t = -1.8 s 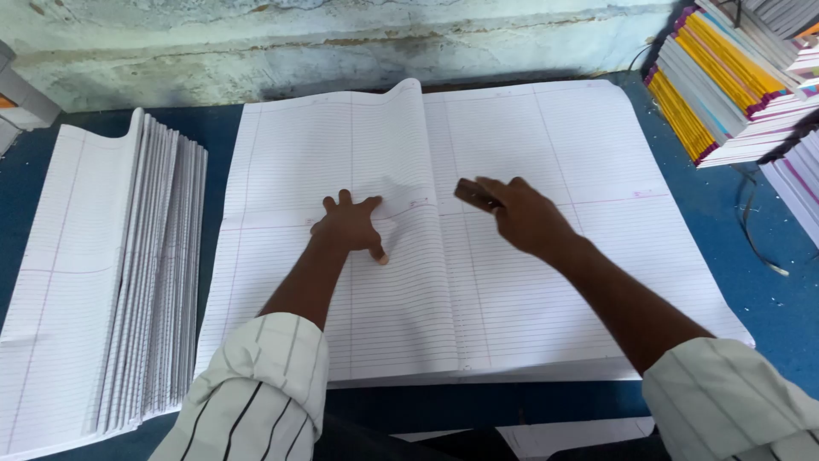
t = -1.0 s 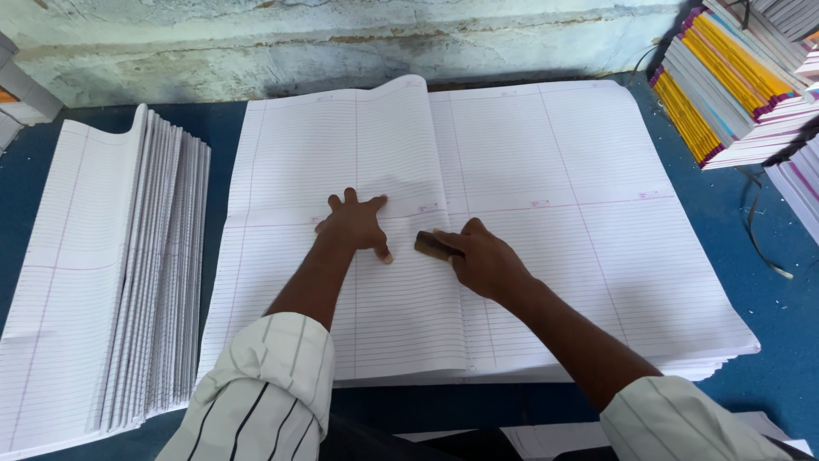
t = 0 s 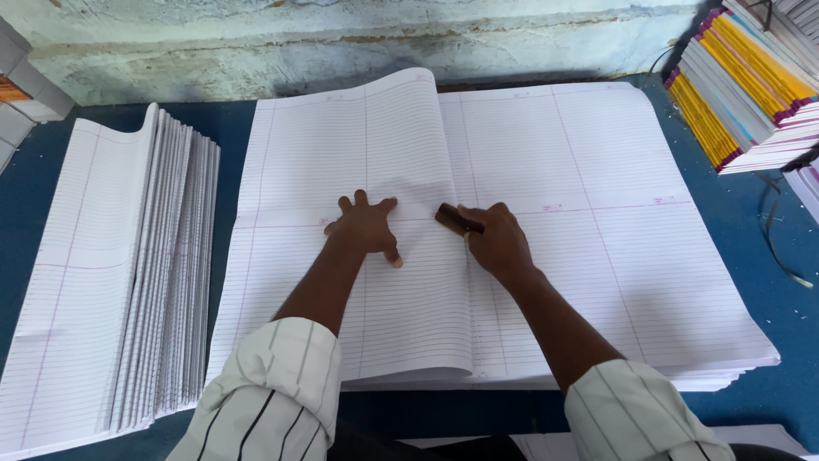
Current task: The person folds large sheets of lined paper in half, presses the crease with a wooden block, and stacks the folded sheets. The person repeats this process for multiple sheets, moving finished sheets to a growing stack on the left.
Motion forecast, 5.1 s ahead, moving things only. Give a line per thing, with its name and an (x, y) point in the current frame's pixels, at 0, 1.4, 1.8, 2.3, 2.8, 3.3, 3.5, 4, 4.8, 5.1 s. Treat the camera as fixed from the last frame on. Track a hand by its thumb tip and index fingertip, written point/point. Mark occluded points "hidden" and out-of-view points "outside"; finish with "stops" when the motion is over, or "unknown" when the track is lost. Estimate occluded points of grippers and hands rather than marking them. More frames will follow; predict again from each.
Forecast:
wooden block: (463, 223) (456, 164) (454, 150) (451, 133) (445, 119) (444, 106) (444, 102) (445, 107) (447, 143) (447, 158)
right hand: (471, 235)/(463, 208) (458, 177)/(457, 151) (458, 164)/(457, 139) (454, 146)/(454, 122) (449, 134)/(448, 109) (447, 117)/(448, 94) (449, 116)/(453, 94) (446, 119)/(447, 95) (448, 152)/(447, 130) (451, 169)/(447, 144)

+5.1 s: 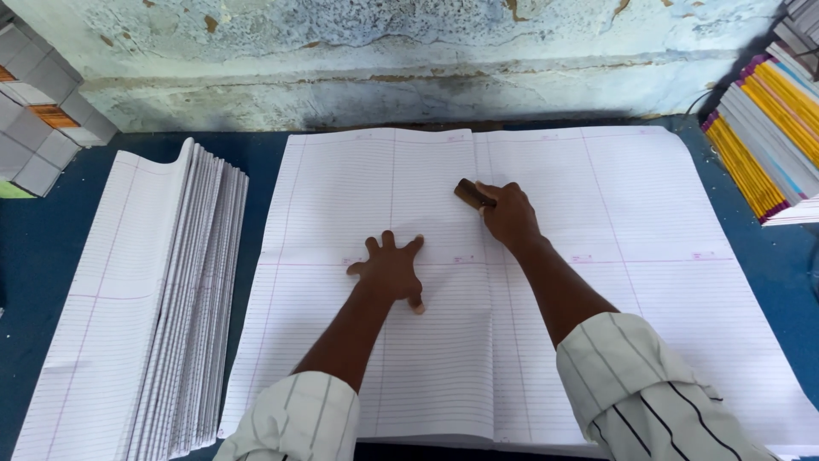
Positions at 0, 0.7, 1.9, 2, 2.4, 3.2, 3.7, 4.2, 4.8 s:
wooden block: (479, 197) (483, 229) (490, 290) (492, 299) (495, 311) (497, 361) (499, 398) (505, 427) (542, 374)
left hand: (419, 315)/(419, 241) (424, 315)/(427, 251) (422, 312)/(432, 263) (422, 314)/(432, 263) (424, 310)/(428, 266) (418, 298)/(423, 271) (419, 296)/(422, 274) (418, 299)/(421, 276) (424, 305)/(422, 272)
right hand: (482, 209)/(478, 183) (489, 239)/(483, 211) (499, 300)/(488, 270) (501, 308)/(487, 278) (504, 322)/(490, 290) (513, 369)/(486, 335) (518, 403)/(490, 377) (523, 425)/(492, 406) (550, 371)/(535, 332)

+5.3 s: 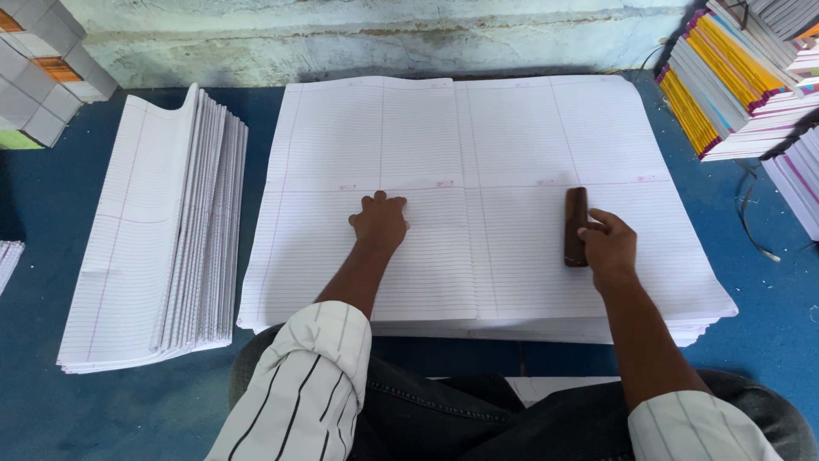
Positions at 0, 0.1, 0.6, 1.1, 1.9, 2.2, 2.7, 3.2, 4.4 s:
folded lined paper sheets: (369, 192) (368, 191) (365, 193) (370, 191) (372, 192) (377, 190) (401, 191) (441, 191) (449, 195)
left hand: (406, 226)/(400, 202) (406, 226)/(400, 203) (402, 229)/(387, 203) (363, 212)/(353, 204) (316, 200)/(315, 206) (310, 204)/(311, 205) (309, 220)/(297, 222) (332, 222)/(330, 225) (370, 221)/(367, 214)
right hand: (581, 233)/(591, 214) (591, 234)/(601, 217) (584, 234)/(591, 217) (507, 222)/(512, 208) (458, 201)/(464, 211) (460, 195)/(462, 204) (488, 195)/(492, 201) (529, 192)/(534, 199) (486, 184)/(516, 175)

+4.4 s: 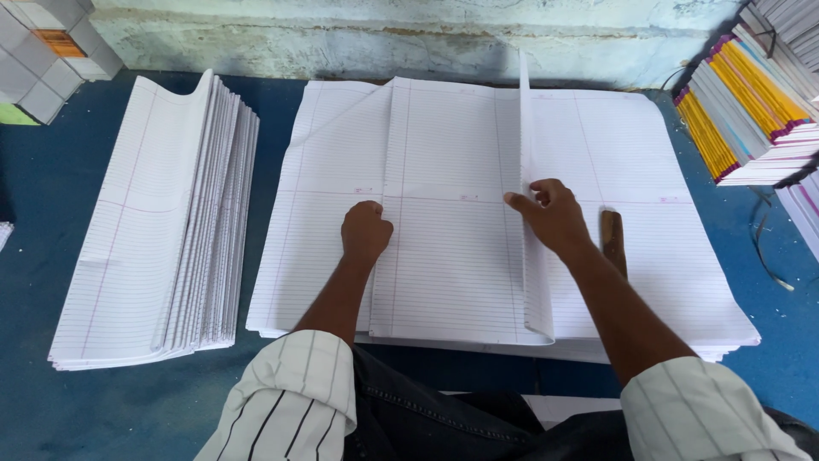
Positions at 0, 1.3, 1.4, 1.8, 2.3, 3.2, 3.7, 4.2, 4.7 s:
folded lined paper sheets: (467, 205) (449, 204) (447, 204) (440, 203) (436, 202) stops
left hand: (383, 225)/(380, 218) (395, 221)/(378, 212) (398, 222)/(380, 224) (406, 226)/(381, 223) (406, 233)/(379, 218) (383, 233)/(375, 229) (382, 228)/(379, 222) (380, 222)/(377, 215) (385, 221)/(379, 217)
right hand: (508, 197)/(537, 190) (465, 229)/(490, 195) (459, 232)/(484, 198) (437, 238)/(460, 202) (457, 212)/(470, 190) (447, 222)/(459, 194) (444, 226)/(456, 197) stops

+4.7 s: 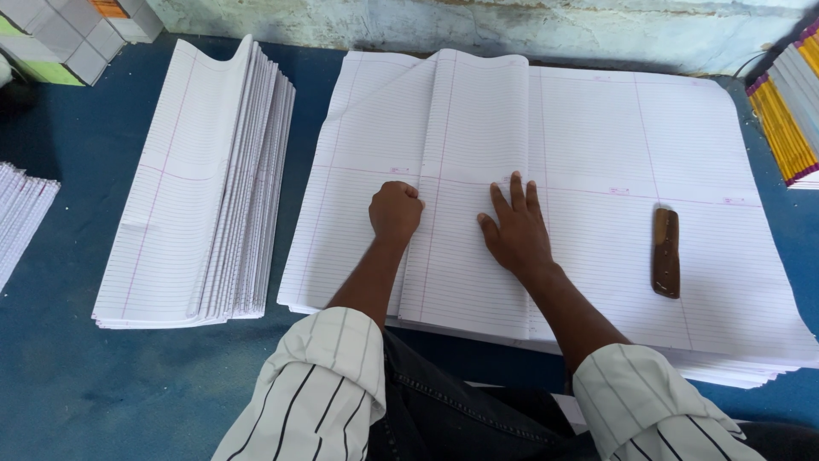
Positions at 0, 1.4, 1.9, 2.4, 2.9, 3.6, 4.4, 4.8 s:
folded lined paper sheets: (473, 186) (474, 188) (473, 189) (489, 186) stops
left hand: (421, 203)/(415, 199) (422, 195)/(416, 201) (418, 198)/(417, 205) (434, 192)/(430, 196) (440, 194)/(435, 197) (436, 198)/(435, 200) (438, 199)/(445, 169) (449, 194)/(452, 188)
right hand: (481, 217)/(497, 187) (479, 219)/(493, 190) (481, 223)/(494, 193) (495, 218)/(509, 188) (497, 220)/(511, 190) (542, 178)/(550, 168) (526, 192)/(542, 170) (544, 181)/(551, 171)

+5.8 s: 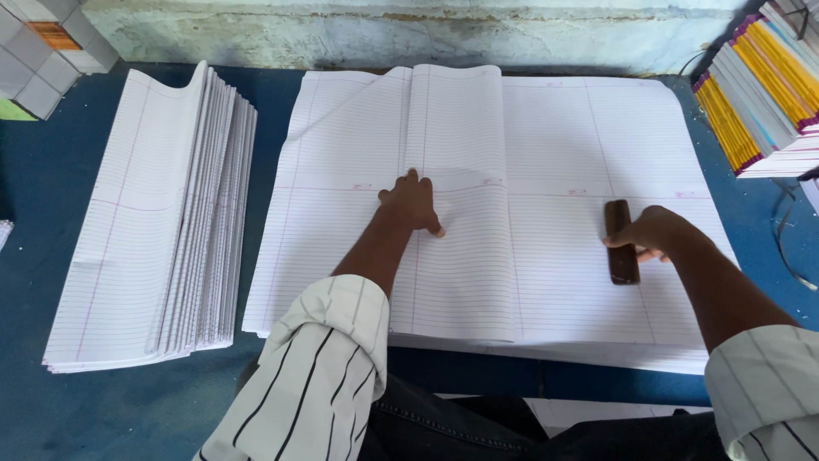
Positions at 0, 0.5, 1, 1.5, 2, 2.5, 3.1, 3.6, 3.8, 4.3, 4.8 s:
wooden block: (621, 242) (537, 187) (503, 204) (506, 206) (506, 187) (501, 159) (498, 127) (496, 106) (495, 100) (493, 81) (493, 67)
left hand: (441, 238)/(423, 188) (441, 240)/(425, 177) (448, 227)/(418, 178) (457, 218)/(419, 180) (458, 217)/(419, 179) (456, 215)/(417, 176) stops
right hand: (608, 246)/(633, 239) (548, 197)/(539, 180) (507, 214)/(504, 189) (507, 219)/(506, 193) (506, 202)/(508, 177) (501, 176)/(504, 153) (499, 145)/(503, 125) (497, 126)/(501, 107) (497, 120)/(502, 100) (495, 101)/(501, 83) (495, 89)/(506, 72)

